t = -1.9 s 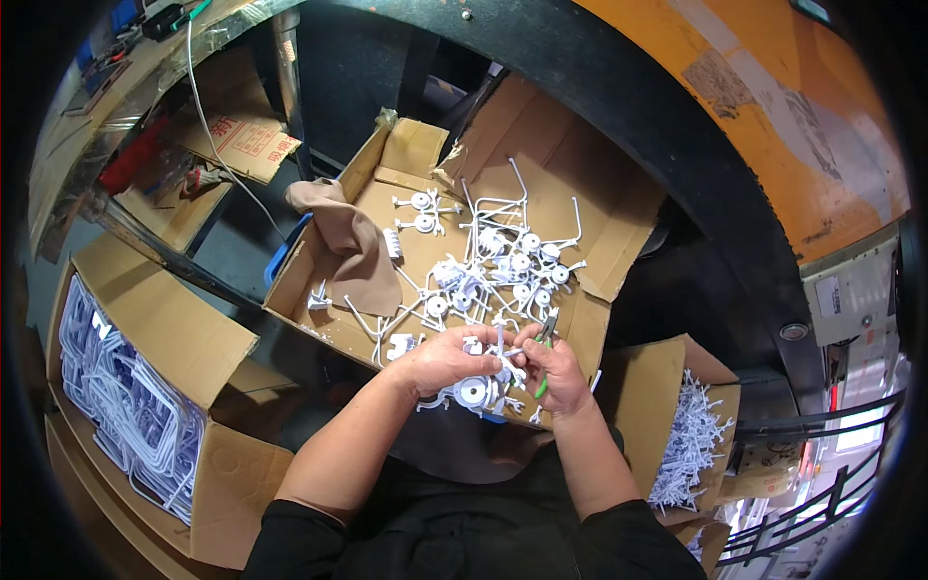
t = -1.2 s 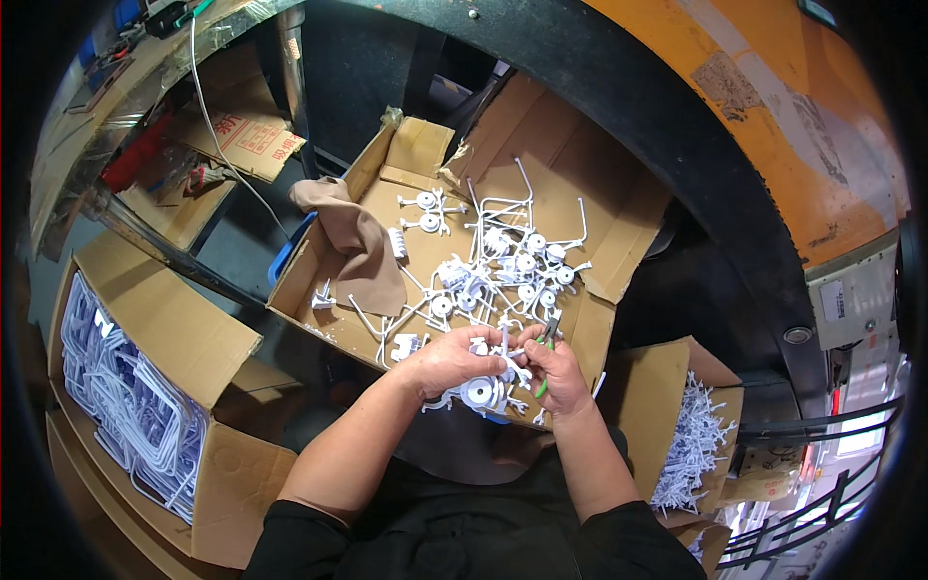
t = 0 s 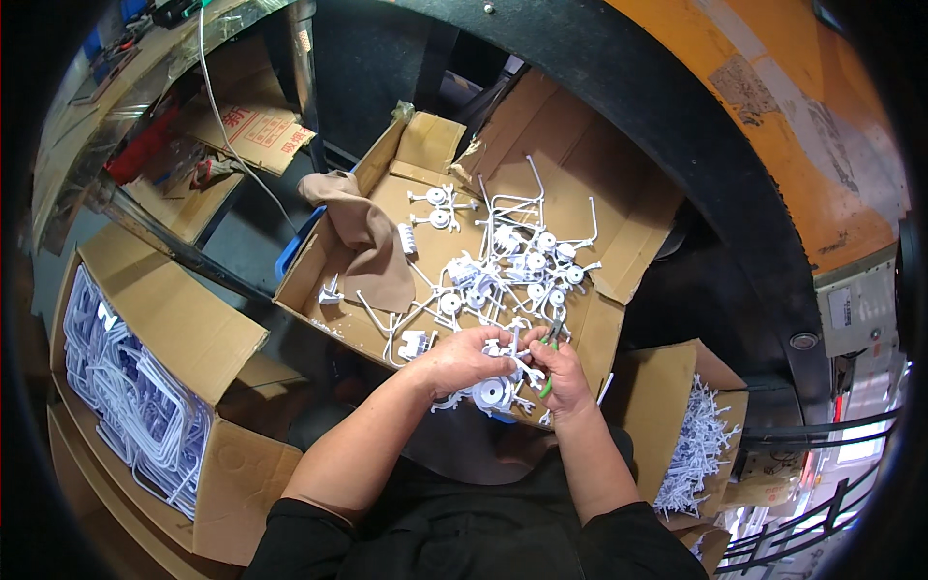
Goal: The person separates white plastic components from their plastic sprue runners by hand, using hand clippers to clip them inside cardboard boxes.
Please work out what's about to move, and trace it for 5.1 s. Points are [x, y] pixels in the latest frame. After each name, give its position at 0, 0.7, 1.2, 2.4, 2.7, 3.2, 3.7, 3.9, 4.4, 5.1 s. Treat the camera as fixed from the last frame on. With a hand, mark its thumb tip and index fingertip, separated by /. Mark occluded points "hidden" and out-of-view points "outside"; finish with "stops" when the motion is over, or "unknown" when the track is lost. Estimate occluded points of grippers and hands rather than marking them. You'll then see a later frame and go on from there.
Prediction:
green-handled clippers: [551, 352] [543, 360] [529, 389] [520, 385] [519, 386] [518, 388] [522, 384] [534, 372] [611, 394] [567, 346]
bunch of white plastic wheels: [492, 389] [494, 392] [497, 392] [499, 393] [498, 394] [499, 395] [500, 392] [494, 371] [467, 327] [441, 307]
left hand: [513, 366]/[515, 350] [512, 370]/[514, 354] [512, 375]/[510, 358] [509, 372]/[502, 353] [510, 374]/[501, 353] [511, 375]/[500, 352] [511, 370]/[508, 348] [506, 344]/[507, 326] [469, 293]/[479, 282] [434, 275]/[443, 266]
right hand: [536, 344]/[530, 341] [530, 347]/[526, 344] [521, 350]/[513, 348] [513, 350]/[499, 348] [509, 347]/[498, 347] [512, 347]/[496, 349] [520, 341]/[506, 343] [549, 339]/[534, 343] [606, 417]/[576, 398] [538, 372]/[519, 362]

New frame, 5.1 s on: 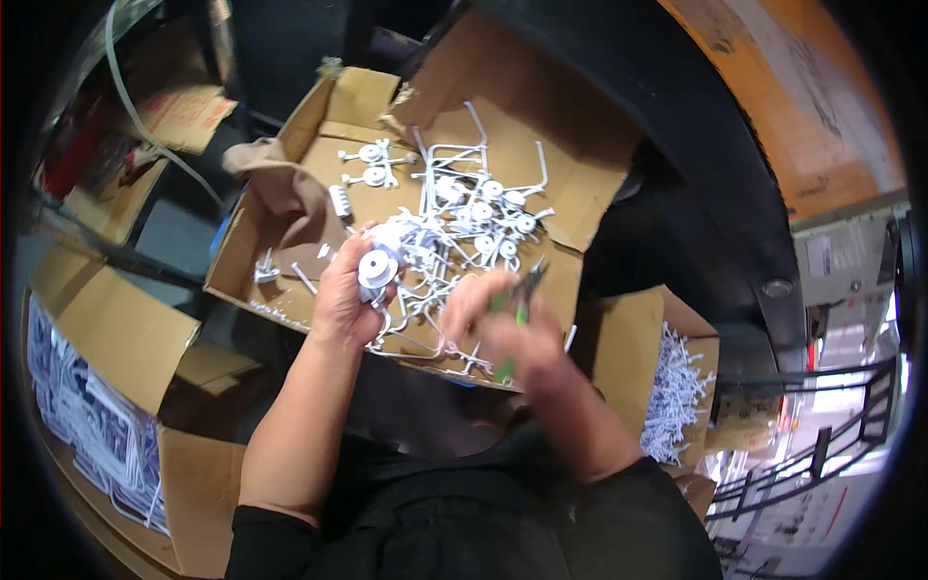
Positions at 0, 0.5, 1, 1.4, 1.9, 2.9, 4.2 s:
green-handled clippers: [519, 302] [448, 300] [609, 355] hidden hidden [530, 408] [543, 399]
bunch of white plastic wheels: [378, 268] [390, 267] [371, 294] [415, 418] [408, 561] hidden hidden
white plastic sprue runner: hidden [434, 290] [586, 336] hidden hidden hidden hidden
left hand: [366, 234]/[377, 223] [373, 233]/[388, 215] [371, 257]/[397, 232] [413, 387]/[426, 358] [418, 566]/[413, 520] unknown
right hand: [487, 334]/[464, 324] [444, 307]/[441, 295] [595, 348]/[597, 345] [668, 420]/[685, 408] [535, 390]/[536, 369] [519, 408]/[512, 386] [528, 401]/[528, 381]

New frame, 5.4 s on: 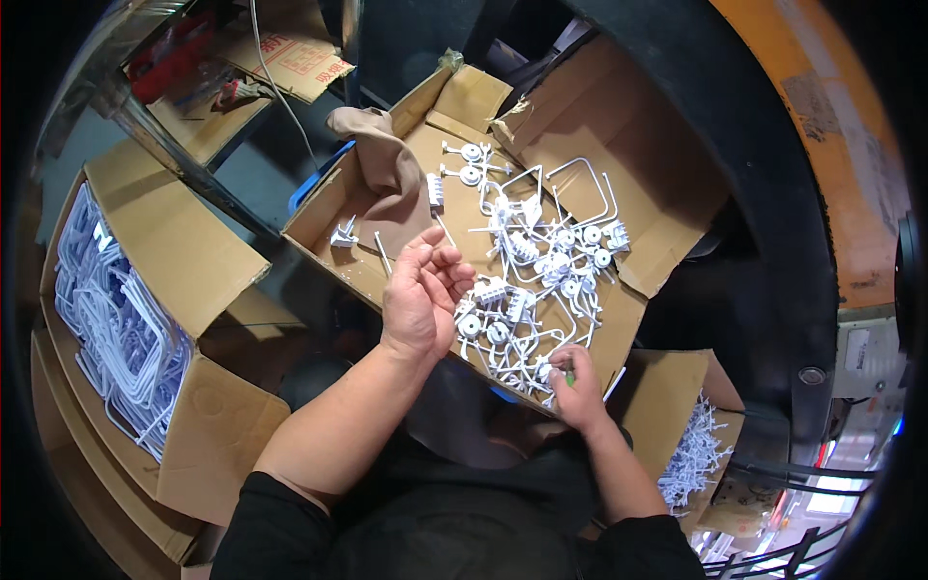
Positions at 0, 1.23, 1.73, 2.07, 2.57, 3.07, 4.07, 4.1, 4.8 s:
green-handled clippers: [568, 377] [496, 386] stops
first bunch of white plastic clips: [500, 297] [563, 273] [473, 257] [458, 261] [455, 258] [469, 267] [476, 260] [524, 290] [575, 477]
white toothed plastic clip: [344, 235] [344, 235] [344, 235] [344, 235] [336, 260] hidden hidden hidden hidden
white toothed plastic clip: [435, 190] [435, 190] [435, 190] [435, 190] [435, 190] [435, 186] [557, 301] [545, 322] hidden
left hand: [422, 244]/[442, 234] [457, 238]/[473, 236] [458, 235]/[487, 215] [455, 243]/[503, 218] [434, 252]/[506, 214] [451, 253]/[513, 223] [497, 278]/[494, 217] [515, 302]/[504, 223] [567, 472]/[585, 412]
right hand: [548, 377]/[554, 363] [536, 292]/[550, 262] [476, 261]/[471, 239] [420, 289]/[409, 257] [342, 271]/[332, 250] [435, 225]/[431, 196] [570, 291]/[556, 262] [566, 319]/[550, 288] [571, 463]/[592, 432]

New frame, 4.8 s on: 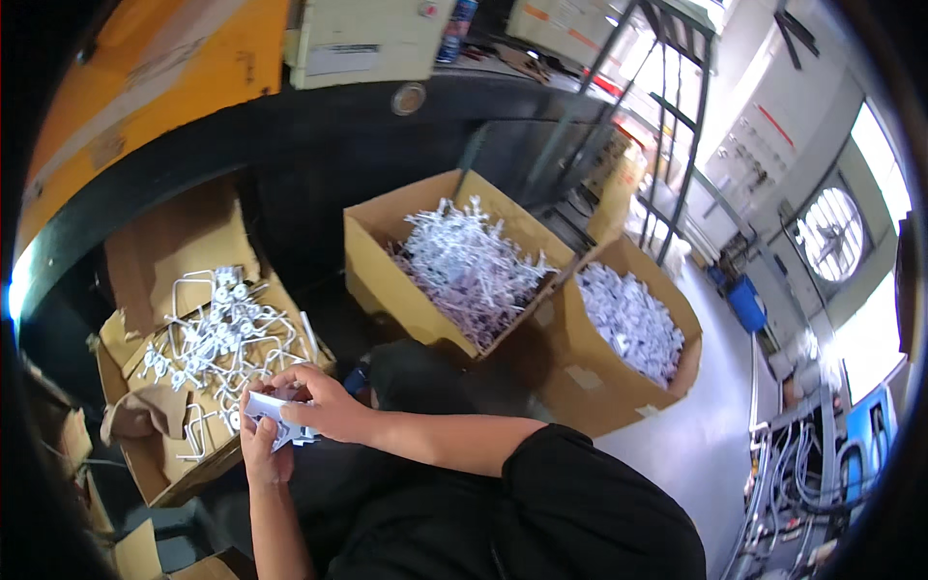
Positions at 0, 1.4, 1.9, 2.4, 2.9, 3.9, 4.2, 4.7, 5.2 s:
second bunch of white plastic clips: hidden hidden hidden hidden [187, 399] [214, 400] [196, 402] [185, 400] [199, 417]
left hand: [269, 424]/[264, 383] [365, 382]/[366, 375] [176, 407]/[182, 386] [153, 424]/[158, 408] [188, 383]/[187, 381] [191, 382]/[198, 368] [173, 390]/[179, 379] [162, 399]/[173, 377] [177, 398]/[184, 377]
right hand: [287, 412]/[276, 384] [465, 321]/[458, 311] [258, 369]/[249, 364] [230, 361]/[215, 355] [206, 410]/[188, 393] [239, 362]/[235, 359] [208, 353]/[203, 348] [252, 346]/[248, 333] [184, 393]/[182, 388]

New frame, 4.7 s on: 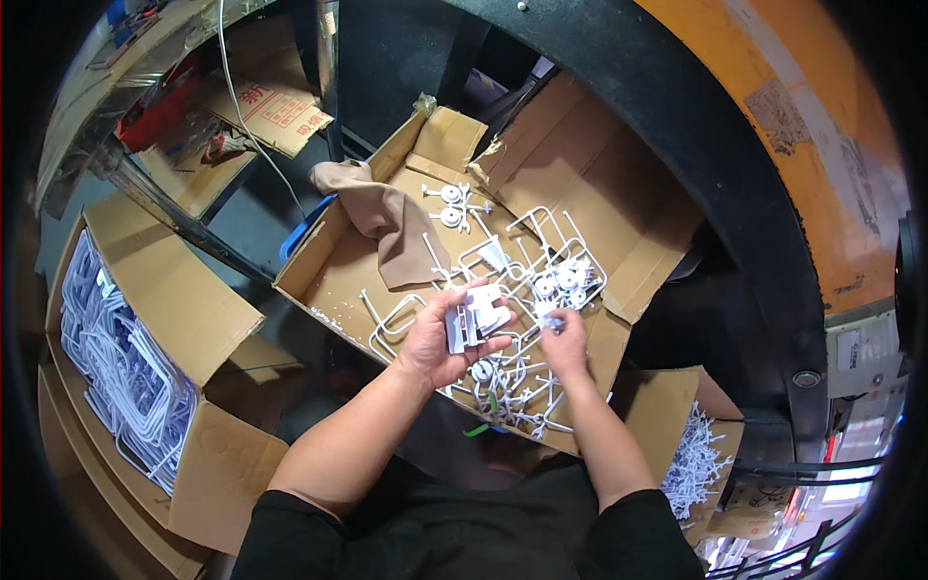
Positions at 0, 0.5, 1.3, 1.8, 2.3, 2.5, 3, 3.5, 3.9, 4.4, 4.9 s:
second bunch of white plastic clips: [476, 319] [469, 354] [464, 338] [479, 340] [478, 345] [480, 344] [483, 347] stops
white sprue with wheels and clips: hidden hidden hidden hidden hidden [574, 275] [574, 275] [570, 275] [560, 278] [555, 277] [548, 277]
left hand: [460, 288]/[488, 281] [479, 316]/[494, 294] [461, 306]/[473, 292] [484, 316]/[481, 296] [492, 330]/[500, 306] [497, 322]/[505, 304] [492, 323]/[502, 311] [487, 326]/[511, 301] stops
right hand: [541, 330]/[550, 316] [498, 335]/[492, 313] [531, 271]/[531, 260] [504, 343]/[509, 327] [509, 327]/[519, 299] [538, 321]/[556, 293] [496, 349]/[518, 305] [559, 284]/[576, 265] [554, 293]/[570, 271] [557, 283]/[576, 272] [549, 289]/[561, 268]

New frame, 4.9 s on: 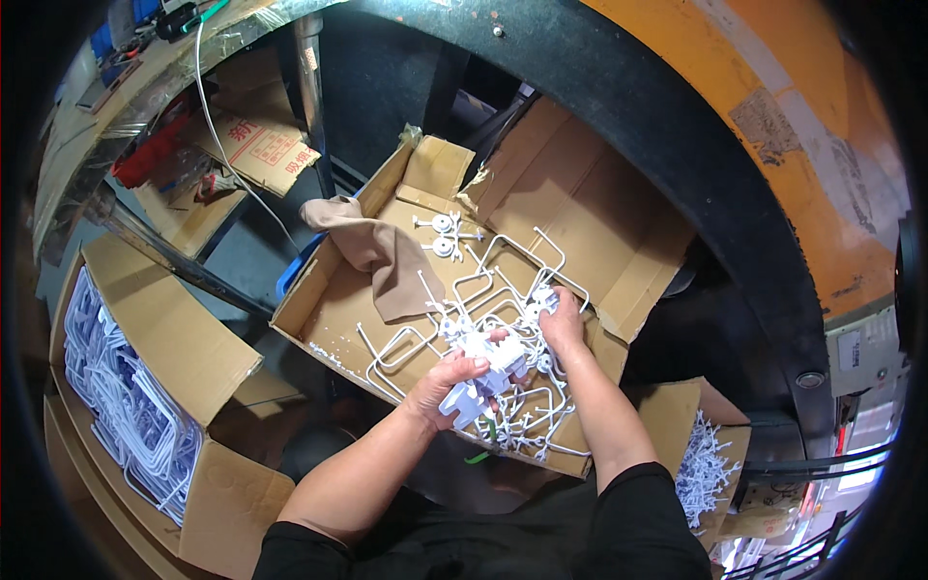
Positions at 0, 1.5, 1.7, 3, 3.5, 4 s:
second bunch of white plastic clips: [483, 377] [487, 377] [487, 378] [498, 389] [502, 393] hidden
white sprue with wheels and clips: [544, 300] [530, 318] [529, 319] stops
left hand: [482, 361]/[504, 335] [486, 367]/[508, 340] [488, 367]/[509, 340] [504, 379]/[521, 354] [508, 379]/[524, 358] unknown
right hand: [546, 312]/[557, 290] [532, 341]/[538, 328] stops

